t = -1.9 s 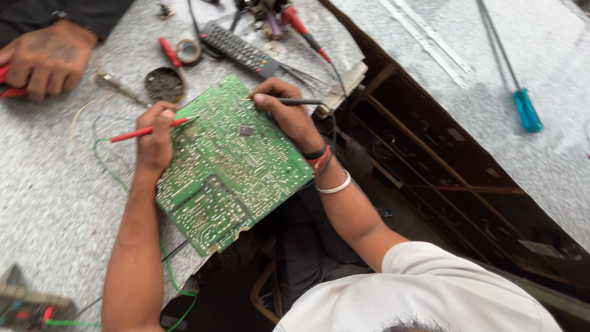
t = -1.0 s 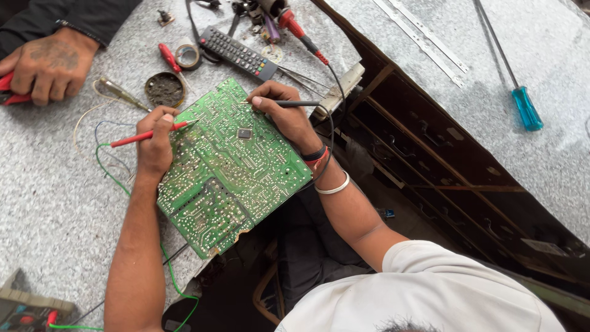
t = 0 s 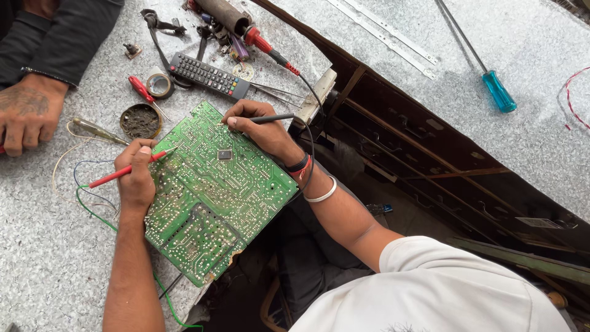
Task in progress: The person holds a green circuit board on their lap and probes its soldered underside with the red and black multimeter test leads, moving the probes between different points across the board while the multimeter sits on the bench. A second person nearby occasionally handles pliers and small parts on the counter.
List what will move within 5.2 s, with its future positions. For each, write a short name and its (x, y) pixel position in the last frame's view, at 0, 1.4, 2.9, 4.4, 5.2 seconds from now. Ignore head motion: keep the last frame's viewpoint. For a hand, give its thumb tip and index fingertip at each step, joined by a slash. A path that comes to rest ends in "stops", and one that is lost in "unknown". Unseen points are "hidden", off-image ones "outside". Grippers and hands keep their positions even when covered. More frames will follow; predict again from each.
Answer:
right hand: (228, 121)/(224, 121) (233, 108)/(231, 114) stops

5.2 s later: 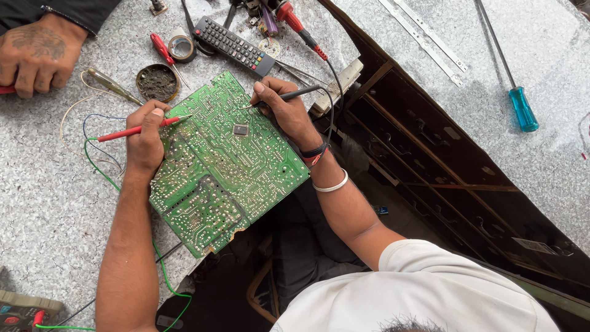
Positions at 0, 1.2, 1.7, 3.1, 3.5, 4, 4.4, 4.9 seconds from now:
green circuit board: (226, 164) (226, 164) (226, 164) (224, 164) (222, 163) (223, 163) (219, 165) (214, 167)
red multimeter probe: (138, 130) (137, 130) (137, 129) (136, 129) (135, 129) (134, 129) (132, 129) (124, 132)
left hand: (158, 112)/(170, 117) (157, 111)/(171, 117) (157, 111)/(170, 117) (156, 109)/(168, 114) (154, 110)/(167, 115) (154, 109)/(166, 115) (151, 110)/(162, 114) (145, 112)/(157, 121)
right hand: (258, 85)/(257, 103) (258, 85)/(256, 103) (257, 85)/(255, 102) (256, 86)/(253, 104) (254, 85)/(253, 104) (254, 82)/(252, 102) (251, 82)/(247, 102) (249, 85)/(244, 105)

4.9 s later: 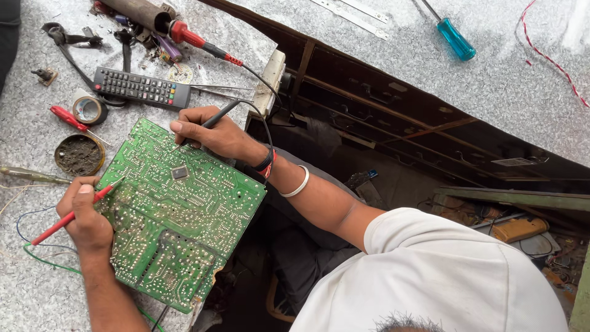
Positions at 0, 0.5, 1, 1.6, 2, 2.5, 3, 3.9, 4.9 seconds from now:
green circuit board: (177, 214) (178, 213) (185, 207) (186, 199) (185, 199) (187, 197) (185, 197) (186, 198) (188, 202)
red multimeter probe: (72, 216) (73, 215) (81, 209) (85, 199) (85, 199) (86, 196) (87, 193) (86, 196) (82, 207)
black multimeter probe: (211, 122) (212, 121) (213, 118) (217, 110) (216, 110) (217, 107) (217, 107) (225, 103) (221, 110)
left hand: (84, 188)/(104, 190) (85, 186)/(105, 188) (90, 179)/(106, 180) (94, 174)/(110, 174) (95, 173)/(111, 173) (95, 169)/(112, 173) (95, 169)/(112, 172) (94, 172)/(110, 173) (94, 180)/(110, 180)
right hand: (170, 125)/(177, 144) (174, 125)/(180, 142) (178, 119)/(188, 136) (183, 111)/(191, 127) (183, 110)/(192, 127) (184, 107)/(193, 124) (183, 106)/(192, 123) (189, 102)/(197, 113) (199, 94)/(171, 74)

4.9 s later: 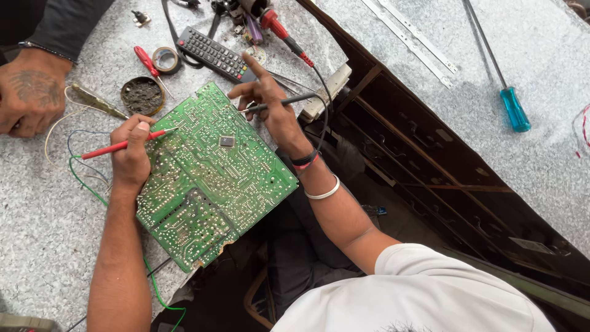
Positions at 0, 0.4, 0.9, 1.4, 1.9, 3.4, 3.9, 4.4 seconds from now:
green circuit board: (214, 175) (214, 175) (215, 171) (216, 164) (215, 163) (213, 163) (218, 165) (227, 174)
red multimeter probe: (124, 145) (124, 144) (125, 140) (128, 136) (131, 133) (128, 127) (137, 129) (143, 137)
black multimeter probe: (279, 102) (277, 107) (283, 107) (284, 105) (285, 95) (280, 88) (283, 91) (289, 97)
left hand: (143, 124)/(155, 130) (143, 124)/(155, 130) (144, 121)/(155, 125) (144, 113)/(151, 119) (145, 111)/(156, 119) (145, 103)/(149, 121) (149, 107)/(155, 124) (157, 118)/(159, 132)
right hand: (268, 81)/(247, 56) (264, 85)/(253, 50) (267, 88)/(264, 50) (282, 82)/(238, 82) (286, 69)/(247, 92) (254, 71)/(242, 97) (258, 73)/(245, 99) (263, 82)/(252, 105)

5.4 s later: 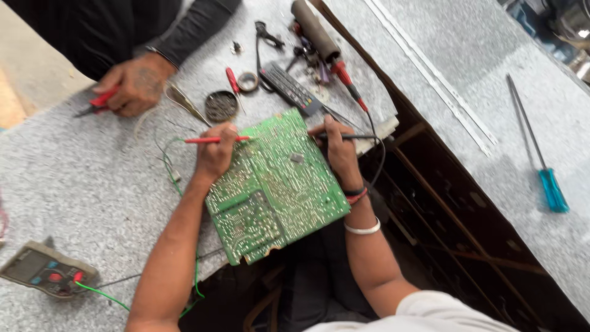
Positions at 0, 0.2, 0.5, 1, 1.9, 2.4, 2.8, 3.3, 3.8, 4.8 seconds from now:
green circuit board: (275, 186) (274, 189) (267, 195) (260, 196) (262, 195) (251, 196) (249, 195) (271, 186) (272, 183) (277, 177)
red multimeter probe: (218, 139) (214, 142) (204, 147) (196, 149) (200, 145) (196, 147) (192, 147) (210, 142) (214, 139) (219, 132)
black multimeter probe: (348, 136) (345, 134) (341, 140) (332, 139) (334, 136) (333, 142) (335, 140) (337, 134) (334, 133) (340, 130)
left hand: (231, 126)/(226, 139) (230, 127)/(223, 142) (223, 131)/(218, 146) (216, 133)/(217, 145) (218, 130)/(219, 141) (215, 131)/(216, 142) (213, 133)/(213, 146) (228, 127)/(221, 141) (232, 127)/(224, 141) (234, 120)/(229, 136)
right hand: (328, 116)/(311, 133) (325, 117)/(309, 134) (321, 123)/(304, 139) (318, 121)/(299, 136) (318, 118)/(298, 131) (315, 119)/(315, 131) (325, 117)/(309, 119) (320, 116)/(322, 121) (309, 125)/(311, 123) (315, 117)/(316, 118)

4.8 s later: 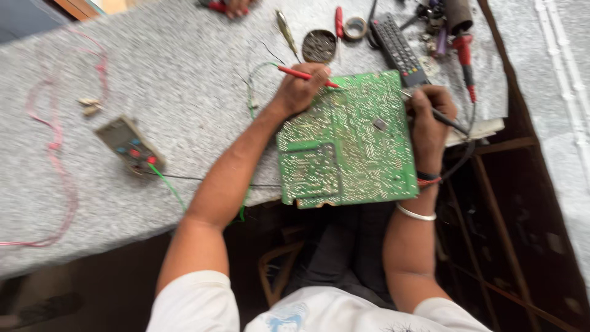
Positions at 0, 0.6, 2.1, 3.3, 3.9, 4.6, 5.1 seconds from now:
right hand: (415, 93)/(415, 94) (408, 103)/(409, 98) (416, 103)/(416, 99) stops

